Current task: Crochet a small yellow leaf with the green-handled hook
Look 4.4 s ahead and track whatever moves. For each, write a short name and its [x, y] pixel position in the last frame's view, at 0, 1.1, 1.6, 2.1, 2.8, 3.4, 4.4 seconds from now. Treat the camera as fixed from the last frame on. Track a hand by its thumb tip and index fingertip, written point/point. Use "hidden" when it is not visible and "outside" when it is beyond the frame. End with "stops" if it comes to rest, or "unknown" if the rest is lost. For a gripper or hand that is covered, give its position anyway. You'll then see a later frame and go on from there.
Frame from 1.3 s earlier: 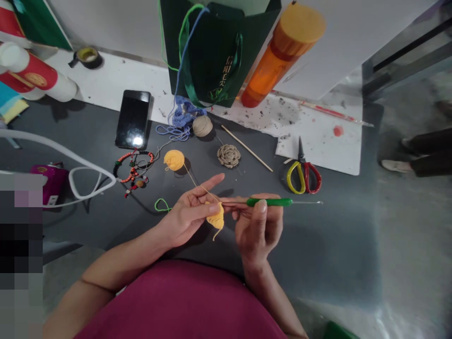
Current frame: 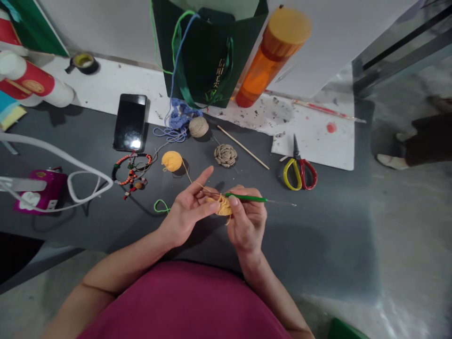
green-handled crochet hook: [247, 198] [246, 196] [245, 196] [245, 202] [247, 195] [252, 192] [266, 194]
left hand: [221, 204]/[214, 168] [217, 194]/[209, 163] [222, 204]/[208, 162] [221, 203]/[207, 163] [221, 208]/[213, 166] [221, 209]/[209, 161] [217, 200]/[207, 160]
right hand: [228, 196]/[230, 196] [229, 190]/[228, 190] [228, 196]/[226, 194] [226, 199]/[224, 198] [235, 195]/[234, 194] [243, 192]/[239, 192] [251, 195]/[247, 195]

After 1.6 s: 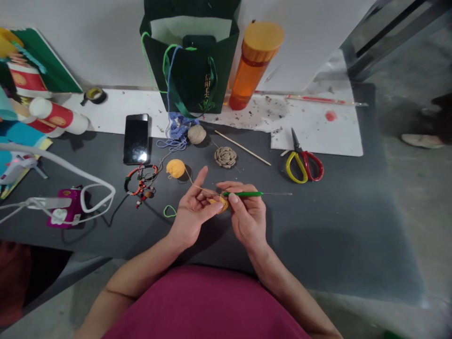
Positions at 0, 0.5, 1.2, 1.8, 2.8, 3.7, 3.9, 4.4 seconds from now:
green-handled crochet hook: [244, 194] [244, 199] [245, 192] [250, 188] [263, 189] [268, 194] stops
left hand: [223, 203]/[208, 166] [222, 202]/[207, 167] [223, 206]/[213, 169] [223, 207]/[209, 165] [218, 200]/[206, 164] stops
right hand: [228, 195]/[227, 193] [226, 198]/[225, 198] [234, 193]/[234, 193] [240, 190]/[238, 190] [249, 192]/[245, 192] [252, 194]/[246, 196] stops

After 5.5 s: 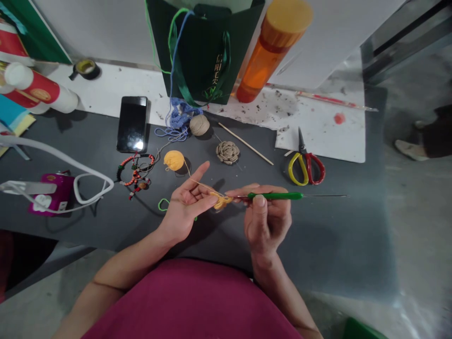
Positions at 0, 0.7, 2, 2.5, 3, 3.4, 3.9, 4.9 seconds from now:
green-handled crochet hook: [275, 196] [271, 210] [267, 199] [263, 188] [254, 183] [281, 186] [291, 200] [271, 189]
yellow crocheted leaf: [220, 202] [220, 201] [223, 204] [223, 205] [232, 203] [259, 209] [268, 233] [236, 213]
left hand: [219, 197]/[210, 161] [218, 194]/[209, 163] [223, 203]/[209, 159] [221, 201]/[202, 156] [232, 214]/[228, 180] [121, 229]/[147, 216] [140, 201]/[144, 178] [224, 206]/[235, 168]
right hand: [257, 196]/[251, 195] [240, 204]/[241, 201] [245, 198]/[244, 195] [250, 188]/[246, 189] [248, 185]/[242, 184] [275, 186]/[266, 187] [287, 200]/[276, 199] [255, 188]/[248, 186]

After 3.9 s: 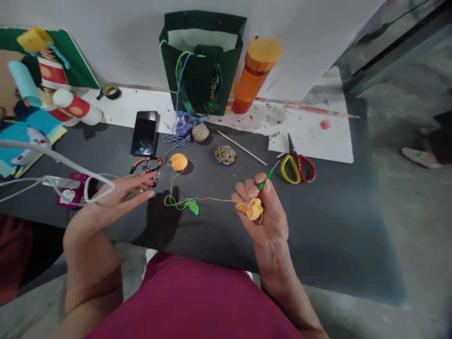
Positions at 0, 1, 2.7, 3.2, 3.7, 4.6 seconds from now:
green-handled crochet hook: [266, 178] [256, 176] [239, 174] stops
yellow crocheted leaf: [253, 209] [229, 198] [213, 192] [212, 192] [216, 190] [215, 186]
left hand: [151, 190]/[154, 174] [218, 188]/[229, 163] unknown
right hand: [265, 180]/[259, 183] [244, 176]/[240, 178] [222, 185]/[215, 196] [216, 187]/[214, 193] [217, 181]/[218, 188] [221, 204]/[214, 195]

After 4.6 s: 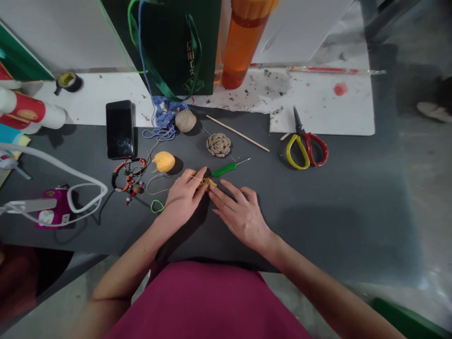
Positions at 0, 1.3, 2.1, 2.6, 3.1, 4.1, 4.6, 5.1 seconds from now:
green-handled crochet hook: [223, 170] [225, 178] [225, 191] [228, 209] [232, 197] [238, 194] [234, 196] [235, 183]
yellow crocheted leaf: [209, 185] [211, 192] [211, 198] [204, 207] [203, 205] [209, 200] stops
left hand: [204, 184]/[208, 170] [202, 184]/[206, 172] [210, 194]/[217, 172] [205, 196]/[202, 159] [200, 193]/[195, 157] [208, 203]/[193, 153] [207, 203]/[192, 153] [203, 199]/[196, 157]
right hand: [218, 205]/[210, 196] [223, 179]/[220, 178] [221, 196]/[226, 193] [228, 196]/[213, 194] [208, 196]/[210, 192] [211, 193]/[215, 192] [210, 192]/[218, 193] [213, 185]/[217, 183]

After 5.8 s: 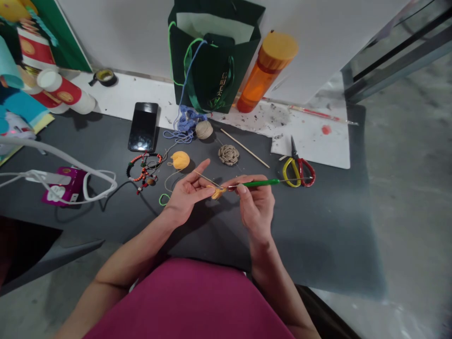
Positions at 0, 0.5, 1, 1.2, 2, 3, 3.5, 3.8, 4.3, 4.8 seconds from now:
green-handled crochet hook: [258, 184] [243, 211] [241, 227] [238, 229] [260, 181] [262, 186] [261, 186] [259, 193] [263, 187] [257, 182]
yellow crocheted leaf: [217, 193] [214, 190] [210, 187] [210, 187] [219, 193] [219, 193] [219, 195] [218, 194] [225, 195] [225, 201]
left hand: [217, 190]/[212, 160] [216, 185]/[200, 153] [211, 186]/[191, 154] [209, 186]/[192, 155] [217, 187]/[209, 158] [217, 186]/[209, 160] [217, 186]/[210, 160] [217, 186]/[209, 159] [222, 194]/[207, 155] [223, 196]/[213, 160]
right hand: [239, 184]/[239, 184] [223, 196]/[214, 194] [221, 203]/[214, 200] [221, 205]/[214, 201] [239, 181]/[240, 181] [240, 184]/[240, 185] [239, 184]/[237, 186] [233, 189]/[231, 187] [240, 186]/[240, 186] [238, 185]/[239, 185]

